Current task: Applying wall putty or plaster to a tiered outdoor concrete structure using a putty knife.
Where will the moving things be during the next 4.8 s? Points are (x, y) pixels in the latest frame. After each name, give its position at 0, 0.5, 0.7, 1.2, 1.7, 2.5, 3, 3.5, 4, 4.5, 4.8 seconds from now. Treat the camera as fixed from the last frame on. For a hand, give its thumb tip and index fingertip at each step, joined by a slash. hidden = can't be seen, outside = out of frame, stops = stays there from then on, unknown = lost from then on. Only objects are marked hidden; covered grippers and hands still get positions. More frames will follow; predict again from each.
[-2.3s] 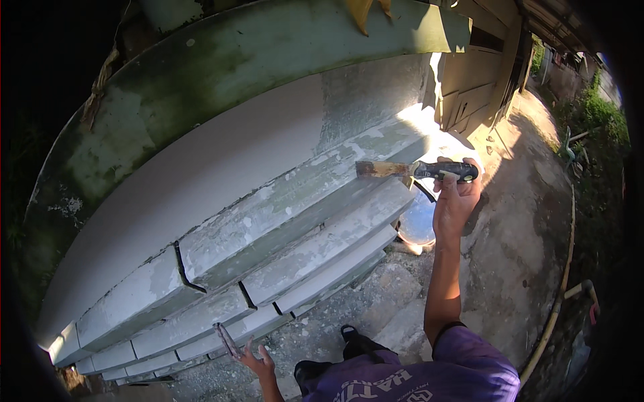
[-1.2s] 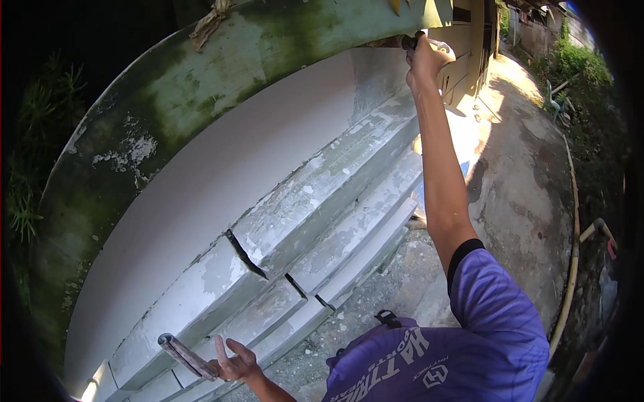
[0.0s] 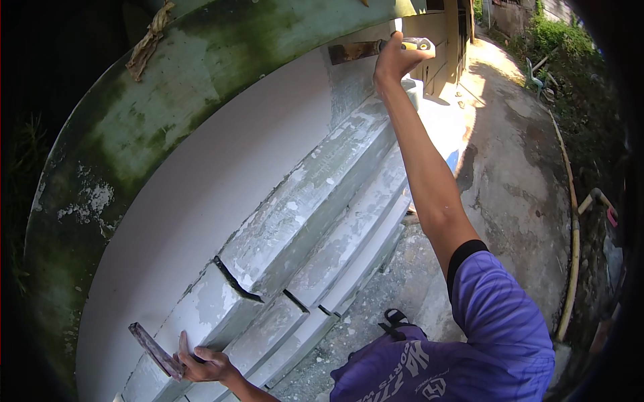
rusty putty knife with black and yellow handle: (380, 48) (384, 53) (388, 59) (385, 68) (384, 75) (387, 100) (396, 134) (367, 76) (356, 74) (353, 69) (352, 70)
left hand: (194, 349)/(182, 335) (193, 352)/(179, 337) (190, 353)/(177, 338) (189, 354)/(176, 341) (190, 355)/(178, 341) (191, 352)/(177, 337) (188, 353)/(175, 338) (182, 359)/(170, 343) stops
right hand: (391, 35)/(423, 46) (393, 38)/(422, 43) (406, 38)/(427, 45) (423, 38)/(422, 51) (420, 48)/(423, 59) (422, 72)/(428, 77) (411, 155)/(414, 136) (375, 94)/(371, 73) (366, 91)/(360, 72) (362, 85)/(358, 67) (362, 86)/(358, 69)

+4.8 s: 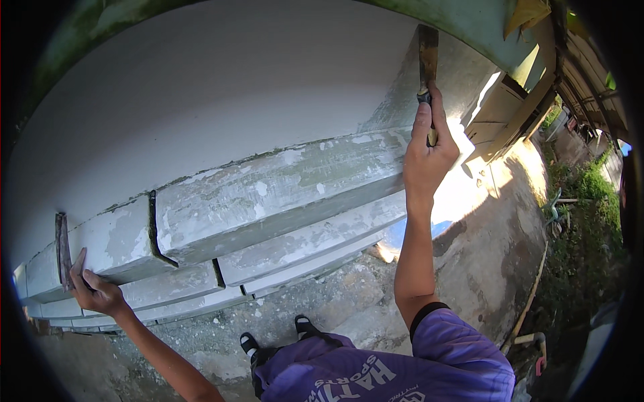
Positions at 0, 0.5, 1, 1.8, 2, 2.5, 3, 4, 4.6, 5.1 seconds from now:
rusty putty knife with black and yellow handle: (427, 87) (425, 98) (429, 84) (424, 99) (428, 93) (417, 107) (416, 116) (446, 129) (418, 221) (478, 250)
folded reddish sandpaper: (63, 250) (63, 252) (63, 252) (65, 253) (62, 252) (65, 253) (65, 251) (69, 250) (70, 249) (79, 245)
left hand: (83, 271)/(79, 250) (83, 272)/(79, 251) (81, 273)/(79, 252) (82, 273)/(79, 252) (81, 273)/(79, 251) (83, 271)/(81, 252) (82, 272)/(81, 253) (89, 269)/(86, 252) (93, 269)/(88, 251) (100, 270)/(95, 250)
right hand: (425, 111)/(432, 91) (424, 114)/(432, 94) (426, 108)/(433, 88) (424, 113)/(433, 94) (424, 117)/(434, 97) (417, 127)/(427, 106) (413, 139)/(421, 120) (444, 148)/(454, 127) (414, 242)/(428, 226) (468, 265)/(480, 253)

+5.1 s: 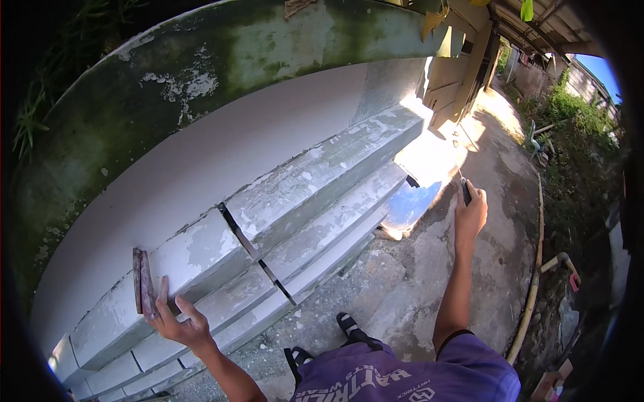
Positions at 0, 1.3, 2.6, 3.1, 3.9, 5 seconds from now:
rusty putty knife with black and yellow handle: (463, 182) (426, 298) (416, 181) (394, 161) (421, 82) (412, 81)
folded reddish sandpaper: (144, 282) (431, 194) (277, 315) (226, 280) (178, 249) (174, 252)
left hand: (172, 299)/(162, 281) (427, 222)/(438, 209) (289, 334)/(286, 326) (251, 299)/(255, 284) (214, 263)/(199, 245) (208, 266)/(193, 248)
right hand: (460, 196)/(465, 184) (426, 310)/(433, 302) (432, 200)/(427, 192) (405, 176)/(412, 159) (443, 73)/(440, 87) (430, 75)/(443, 80)

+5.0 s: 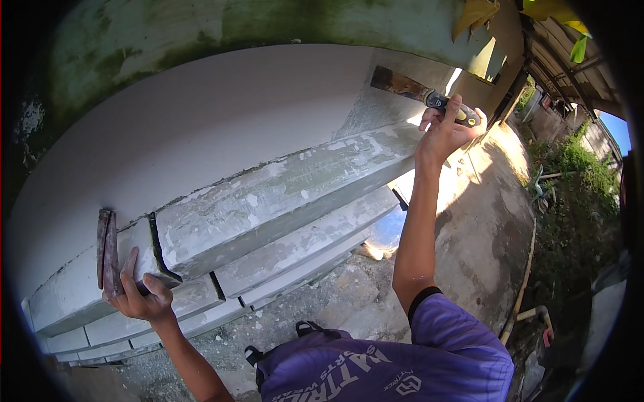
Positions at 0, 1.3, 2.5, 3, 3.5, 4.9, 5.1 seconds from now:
rusty putty knife with black and yellow handle: (429, 97) (451, 124) (388, 347) (403, 320) (442, 307) (382, 121) (381, 121)
folded reddish sandpaper: (108, 252) (119, 242) (336, 144) (430, 143) (365, 276) (151, 326) (151, 326)
left hand: (139, 274)/(128, 251) (154, 267)/(142, 247) (356, 221)/(370, 161) (434, 191)/(443, 168) (365, 296)/(370, 284) (154, 312)/(141, 315) (155, 309)/(142, 314)
right hand: (454, 94)/(468, 105) (456, 127)/(462, 136) (403, 358)/(407, 361) (419, 326)/(425, 330) (455, 318)/(455, 323) (376, 147)/(384, 123) (377, 144)/(386, 122)

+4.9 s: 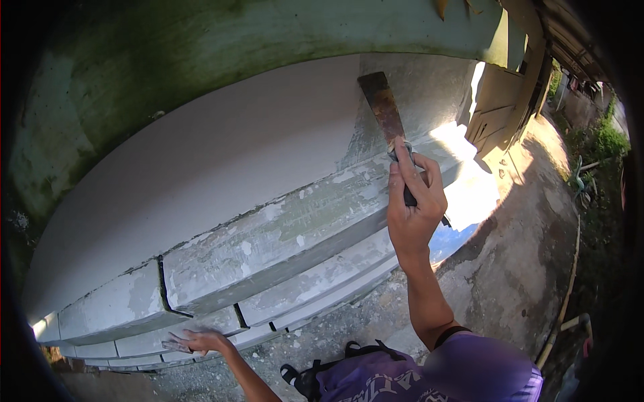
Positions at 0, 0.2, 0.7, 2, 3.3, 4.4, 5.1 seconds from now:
rusty putty knife with black and yellow handle: (395, 141) (394, 141) (395, 118) (397, 158) (412, 311) (382, 369) (433, 371)
folded reddish sandpaper: (178, 345) (177, 345) (178, 344) (177, 345) (195, 347) (266, 276) (417, 162)
left hand: (181, 333)/(169, 334) (182, 331)/(170, 334) (184, 331)/(171, 334) (186, 331)/(172, 331) (235, 354)/(211, 340) (295, 344)/(299, 311) (453, 205)/(443, 167)
right hand: (392, 172)/(396, 144) (393, 169)/(398, 142) (391, 145)/(398, 118) (390, 187)/(397, 162) (417, 321)/(413, 311) (372, 379)/(383, 371) (419, 384)/(432, 375)

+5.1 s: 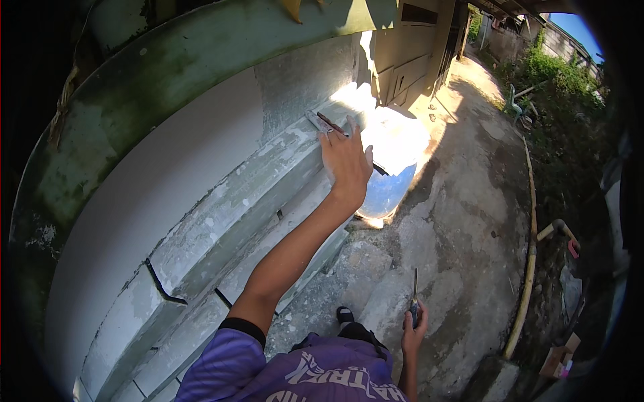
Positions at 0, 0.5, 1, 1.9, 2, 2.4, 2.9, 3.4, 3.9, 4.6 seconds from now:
rusty putty knife with black and yellow handle: (415, 299) (422, 276) (392, 274) (423, 291) (415, 287) (367, 255) (352, 162) (319, 124) (333, 119) (340, 85)
folded reddish sandpaper: (325, 124) (377, 203) (220, 216) (344, 261) (319, 280) (274, 319) (255, 328) (246, 350) (237, 339) (235, 347)
left hand: (367, 148)/(348, 121) (385, 230)/(386, 208) (281, 232)/(248, 199) (352, 280)/(358, 261) (329, 297)/(334, 278) (282, 335)/(281, 321) (264, 347)/(258, 339) (258, 363)/(251, 351) (251, 354)/(243, 342) (246, 360)/(241, 347)
right hand: (407, 315)/(415, 303) (416, 291)/(422, 279) (392, 288)/(395, 275) (419, 302)/(426, 291) (411, 299)/(419, 287) (370, 274)/(373, 255) (369, 166)/(371, 156) (331, 128)/(337, 117) (339, 104)/(346, 106) (363, 74)/(376, 86)

